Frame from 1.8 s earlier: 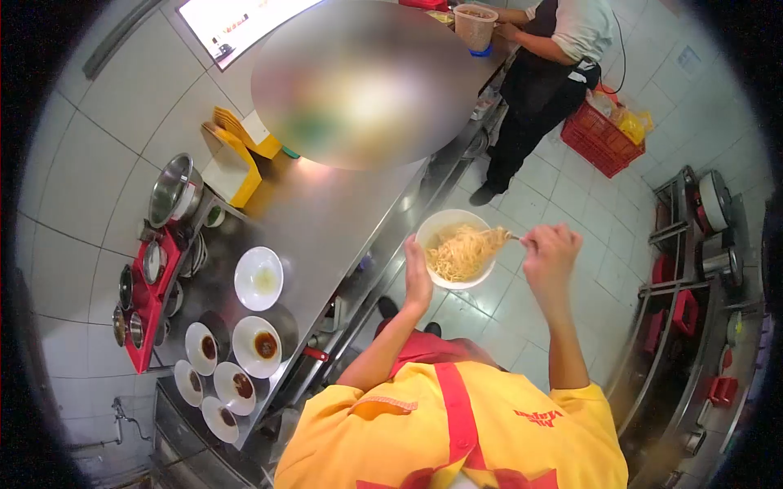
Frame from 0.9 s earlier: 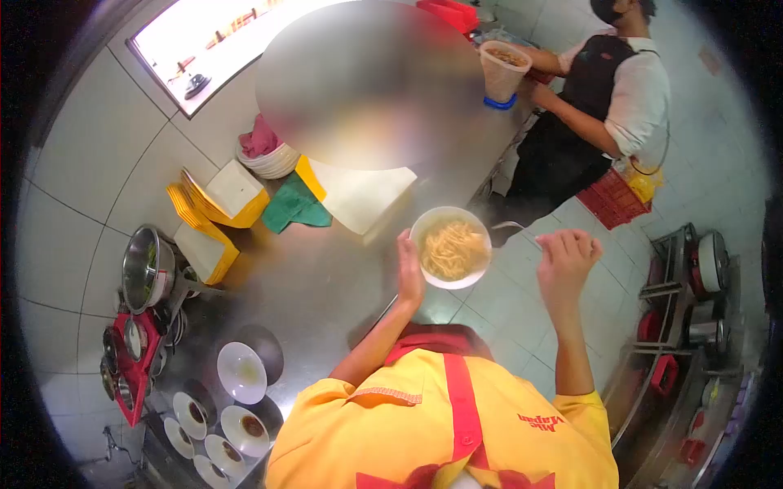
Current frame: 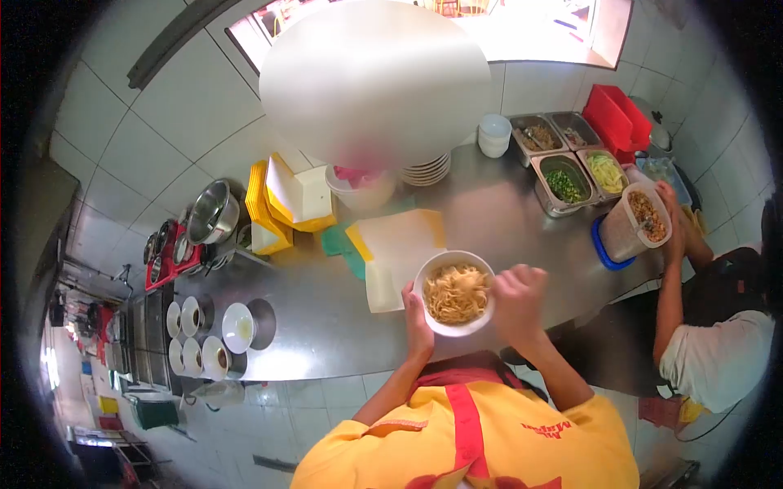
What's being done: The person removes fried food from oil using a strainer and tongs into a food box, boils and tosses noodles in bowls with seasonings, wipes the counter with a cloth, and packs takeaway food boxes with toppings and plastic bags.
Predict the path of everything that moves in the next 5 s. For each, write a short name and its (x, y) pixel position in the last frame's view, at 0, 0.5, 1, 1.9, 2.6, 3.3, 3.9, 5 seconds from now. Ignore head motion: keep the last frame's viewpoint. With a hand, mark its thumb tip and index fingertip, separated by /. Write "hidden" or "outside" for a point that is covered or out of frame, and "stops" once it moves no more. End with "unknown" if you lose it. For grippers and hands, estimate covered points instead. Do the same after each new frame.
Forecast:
white mixing bowl: (456, 293) (447, 276) (422, 274) (385, 272) (378, 273) (377, 265) (411, 261) (404, 259)
metal fork: (489, 286) (466, 220) (448, 244) (412, 252) (399, 237) (420, 211) hidden hidden
left hand: (408, 294)/(412, 281) (403, 285)/(402, 269) (373, 284)/(377, 267) (341, 280)/(350, 266) (339, 279)/(348, 265) (354, 266)/(355, 252) (400, 273)/(394, 252) (390, 275)/(382, 253)
right hand: (494, 289)/(498, 291) (486, 217)/(493, 220) (454, 263)/(457, 266) (414, 255)/(417, 256) (427, 241)/(423, 239) (435, 212)/(441, 206) (434, 251)/(434, 252) (453, 253)/(452, 254)

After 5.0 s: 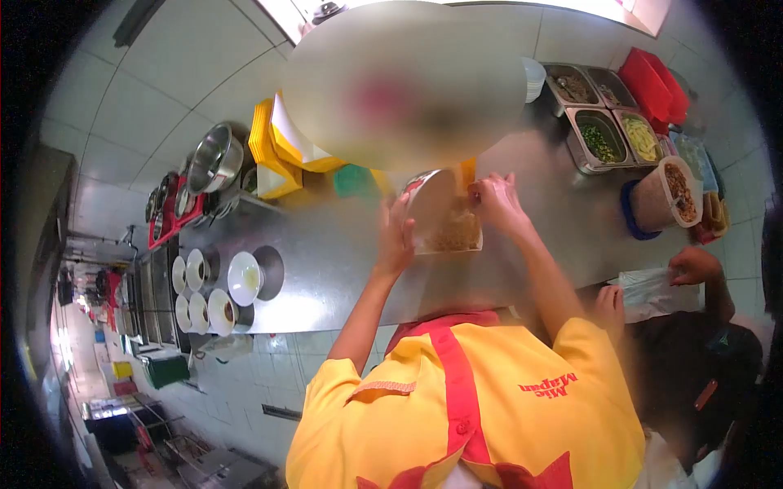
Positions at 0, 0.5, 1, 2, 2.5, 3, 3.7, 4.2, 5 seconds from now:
white mixing bowl: (428, 203) (358, 245) (288, 339) (197, 369) (156, 291) (144, 266) (149, 235) (146, 236) (148, 252)
yellow and white takeaway box: (450, 220) (450, 220) (421, 201) (207, 255) stops
metal oil spoon: hidden hidden hidden hidden (144, 210) (151, 205) (146, 196) (123, 247) hidden
left hand: (412, 220)/(404, 196) (326, 270)/(317, 258) (262, 364)/(269, 345) (185, 386)/(191, 381) (144, 304)/(151, 295) (135, 278)/(142, 268) (135, 244)/(146, 237) (134, 246)/(144, 239) (134, 263)/(144, 254)
right hand: (481, 200)/(480, 200) (487, 187)/(487, 188) (492, 204)/(502, 200) (185, 233)/(184, 232) (139, 199)/(142, 193) (144, 200)/(149, 198) (140, 184)/(145, 185) (126, 248)/(126, 246) (141, 203)/(145, 202)

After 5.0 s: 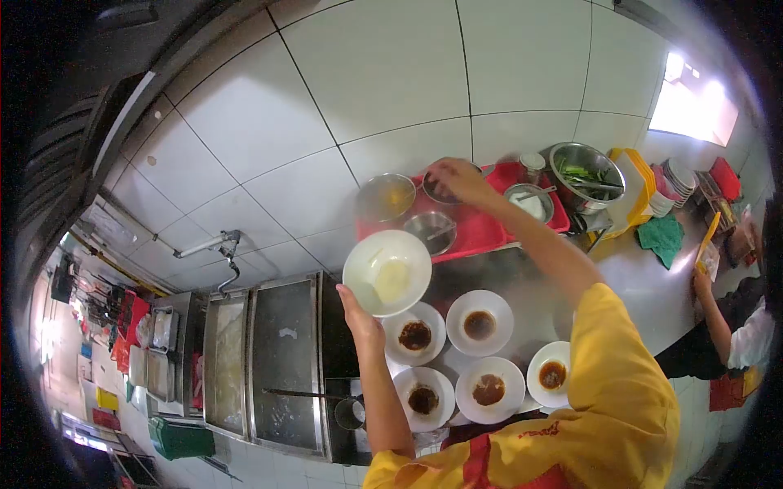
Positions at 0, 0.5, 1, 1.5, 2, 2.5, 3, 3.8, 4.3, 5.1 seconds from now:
white mixing bowl: (387, 273) (424, 279) (424, 288) (432, 280) (455, 263) (472, 242) (473, 237) (481, 256) (508, 261) (508, 254)
small metal sauce ladle: (479, 177) (479, 177) (474, 171) (473, 180) (484, 171) (490, 174) (517, 244) (481, 183) (476, 176) (476, 176)
left hand: (338, 286)/(348, 277) (371, 288)/(385, 277) (370, 297)/(383, 285) (380, 288)/(390, 278) (403, 269)/(413, 261) (423, 241)/(431, 237) (424, 237)/(436, 234) (435, 261)/(432, 256) (463, 261)/(464, 256) (464, 255)/(464, 249)
right hand: (434, 170)/(432, 174) (489, 165)/(488, 155) (483, 174)/(484, 171) (484, 182)/(481, 165) (506, 163)/(505, 169) (523, 162)/(526, 170) (548, 235)/(545, 235) (498, 175)/(495, 179) (550, 188)/(550, 188) (562, 204)/(562, 204)

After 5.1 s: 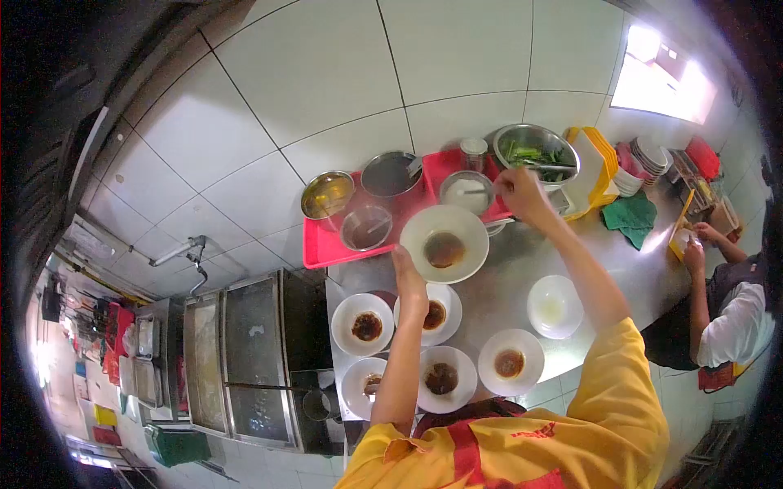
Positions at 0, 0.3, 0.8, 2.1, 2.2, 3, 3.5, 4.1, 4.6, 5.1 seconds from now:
white mixing bowl: (444, 243) (444, 242) (445, 252) (442, 247) (442, 248) (440, 261) (455, 262) (459, 263) (447, 253) (455, 279)
small metal seasoning spoon: (478, 191) (483, 191) (477, 194) (477, 194) (477, 194) (477, 194) (478, 196) (478, 188) (477, 234) (482, 189)
seasoning shaker jar: (473, 152) (473, 152) (474, 148) (493, 150) (479, 162) (466, 138) (466, 153) stops
left hand: (395, 247)/(401, 240) (397, 247)/(395, 244) (392, 256)/(402, 247) (391, 252)/(398, 243) (390, 251)/(393, 243) (388, 265)/(398, 254) (405, 264)/(411, 256) (410, 263)/(412, 258) (396, 255)/(400, 255) (405, 272)/(407, 268)
right hand: (498, 189)/(499, 188) (501, 194)/(497, 189) (465, 158)/(485, 140) (489, 171)/(488, 133) (486, 184)/(481, 143) (459, 134)/(478, 121) (489, 195)/(500, 188) (488, 185)/(498, 188) (495, 231)/(501, 231) (470, 244)/(468, 225)

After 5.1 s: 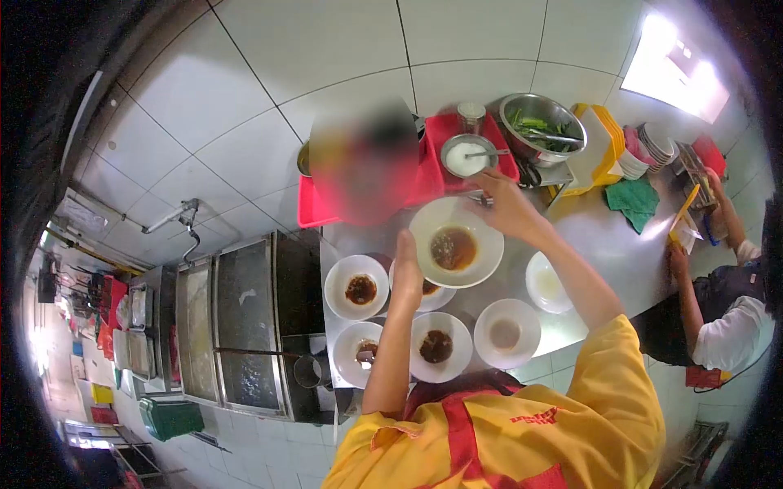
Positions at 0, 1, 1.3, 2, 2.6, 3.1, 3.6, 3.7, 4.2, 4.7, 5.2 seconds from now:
white mixing bowl: (455, 242) (475, 255) (476, 256) (495, 264) stops
green cloth: (633, 202) (633, 202) (633, 202) (633, 202) (633, 202) (633, 202) (633, 202) (633, 202) (631, 214) (575, 258) (545, 248)
white bowl with pale oil: (549, 282) (549, 282) (549, 282) (549, 282) (549, 282) (549, 282) (549, 282) (549, 282) (553, 281) (569, 325) (569, 335)
left hand: (403, 231)/(406, 229) (428, 242)/(431, 243) (429, 241)/(433, 242) (499, 232)/(498, 238) (506, 239)/(500, 233) (617, 352)/(618, 322) (587, 333)/(588, 328) (572, 313)/(573, 309) (574, 297)/(556, 292) (584, 347)/(561, 343) (579, 359)/(560, 357)
right hand: (473, 206)/(471, 187) (578, 254)/(577, 250) (581, 428)/(583, 425) (578, 350)/(585, 338) (596, 347)/(602, 335) (593, 358)/(603, 355) (632, 267)/(643, 248) (631, 231)/(637, 214) (624, 212)/(633, 193) (577, 286)/(570, 253) (526, 263)/(522, 227)

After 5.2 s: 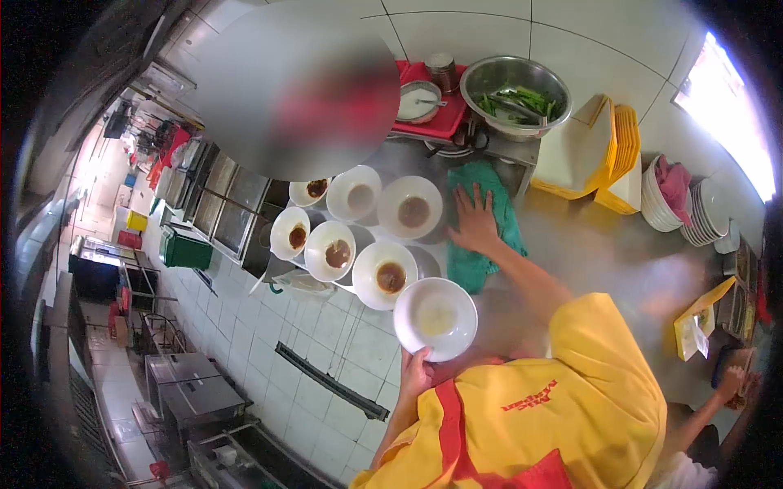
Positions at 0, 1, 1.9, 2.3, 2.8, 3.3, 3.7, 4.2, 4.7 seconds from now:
green cloth: (482, 226) (480, 283) (584, 317) (578, 335) (561, 363) (568, 355) (611, 359) (624, 377) (642, 370)
white bowl with pale oil: (436, 319) (411, 324) (456, 293) (454, 270) stops
left hand: (425, 347)/(415, 332) (408, 356)/(396, 332) (447, 322)/(441, 301) (448, 299)/(442, 279) (450, 291)/(445, 272) (438, 303)/(452, 304) (464, 340)/(476, 350) (551, 338)/(555, 347) (709, 322)/(707, 313)
right hand: (447, 227)/(460, 191) (447, 286)/(445, 255) (571, 301)/(587, 275) (562, 318)/(583, 297) (575, 331)/(583, 324) (568, 325)/(588, 312) (620, 333)/(641, 332) (616, 371)/(637, 364) (626, 371)/(644, 358)

